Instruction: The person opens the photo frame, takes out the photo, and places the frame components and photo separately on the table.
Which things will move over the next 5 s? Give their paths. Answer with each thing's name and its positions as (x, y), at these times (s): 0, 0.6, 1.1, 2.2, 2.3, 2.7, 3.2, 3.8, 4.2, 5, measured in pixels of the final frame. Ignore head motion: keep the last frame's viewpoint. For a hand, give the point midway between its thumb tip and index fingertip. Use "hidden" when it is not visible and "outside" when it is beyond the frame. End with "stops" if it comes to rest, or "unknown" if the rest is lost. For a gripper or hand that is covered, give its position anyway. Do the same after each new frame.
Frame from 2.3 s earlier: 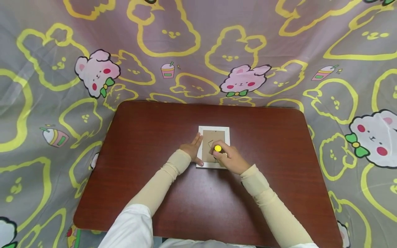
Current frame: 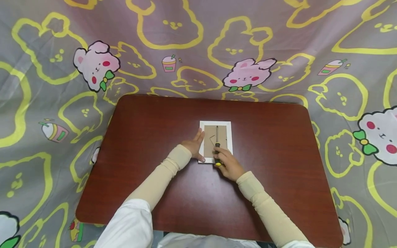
black and yellow screwdriver: (218, 147) (218, 140) (216, 142) (217, 137) (216, 135) (222, 119) (220, 113) (234, 116) (215, 131) (205, 136)
right hand: (215, 162) (217, 147) (215, 150) (213, 144) (213, 140) (221, 123) (221, 112) (232, 114) (210, 129) (192, 134)

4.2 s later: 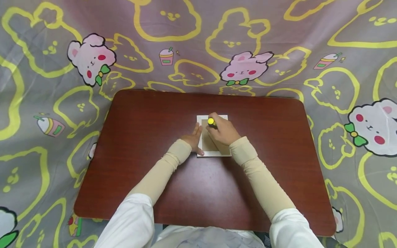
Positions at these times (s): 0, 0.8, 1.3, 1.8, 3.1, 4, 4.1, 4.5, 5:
black and yellow screwdriver: (213, 125) (204, 130) (202, 130) (206, 126) (207, 128) (214, 123) (220, 121) (231, 118) (243, 116)
right hand: (208, 123) (190, 129) (189, 130) (199, 125) (201, 127) (208, 123) (214, 121) (226, 116) (241, 110)

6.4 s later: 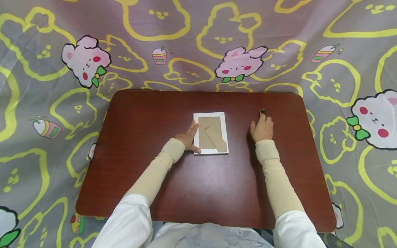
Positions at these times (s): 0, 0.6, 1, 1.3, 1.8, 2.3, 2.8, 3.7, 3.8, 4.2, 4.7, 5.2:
white photo frame: (210, 133) (210, 133) (213, 132) (212, 131) (211, 128) (212, 123) (210, 121) (221, 122) (222, 122) (221, 124) (219, 124) (217, 126)
brown backing board: (210, 133) (210, 133) (212, 133) (211, 130) (209, 127) (210, 124) (207, 121) hidden hidden hidden hidden hidden
left hand: (199, 138) (199, 137) (201, 137) (220, 138) (225, 140) (220, 137) (214, 133) (213, 130) (213, 130) (207, 129) (202, 129) (200, 135)
right hand: (250, 122) (222, 138) (224, 137) (223, 136) (220, 132) (219, 131) (218, 135) (222, 133) (223, 133) (227, 132) (231, 131) (232, 130)

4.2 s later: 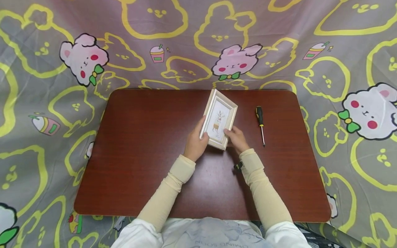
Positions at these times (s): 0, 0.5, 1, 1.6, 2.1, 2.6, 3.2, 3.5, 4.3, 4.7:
white photo frame: (219, 120) (217, 120) (215, 122) (214, 125) (211, 132) (212, 137) (214, 144) (215, 145) (214, 141) (209, 134)
photo of a cartoon animal: (218, 121) (217, 121) (215, 123) (213, 125) (211, 132) (212, 137) (214, 143) (214, 145) (212, 148) (212, 148)
clear pane: (218, 121) (217, 121) (215, 123) (213, 125) (211, 132) (212, 137) (214, 143) (214, 145) (212, 148) (212, 148)
left hand: (205, 124) (201, 125) (198, 131) (197, 134) (195, 138) (197, 143) (200, 145) (200, 148) (199, 144) (194, 137)
right hand: (225, 128) (228, 127) (229, 126) (227, 129) (225, 135) (225, 139) (226, 149) (226, 153) (225, 147) (222, 135)

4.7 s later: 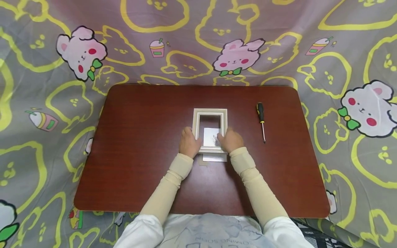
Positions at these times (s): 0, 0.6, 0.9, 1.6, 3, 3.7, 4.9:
white photo frame: (210, 131) (199, 111) (193, 106) (186, 103) stops
photo of a cartoon animal: (214, 145) (214, 145) (214, 145) (214, 145) (214, 145) (214, 145) (207, 154)
clear pane: (214, 145) (214, 145) (214, 145) (214, 145) (214, 145) (214, 145) (207, 154)
left hand: (195, 134) (185, 114) (180, 109) (173, 106) (163, 114) (192, 141) (198, 164)
right hand: (223, 132) (213, 111) (207, 105) (198, 102) (217, 107) (229, 139) (216, 164)

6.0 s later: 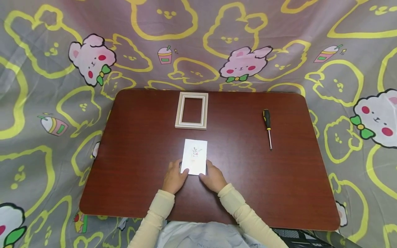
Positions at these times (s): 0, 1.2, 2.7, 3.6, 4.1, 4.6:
clear pane: (194, 157) (200, 155) (228, 115) stops
left hand: (185, 165) (192, 166) (219, 125) stops
right hand: (203, 167) (210, 165) (236, 126) stops

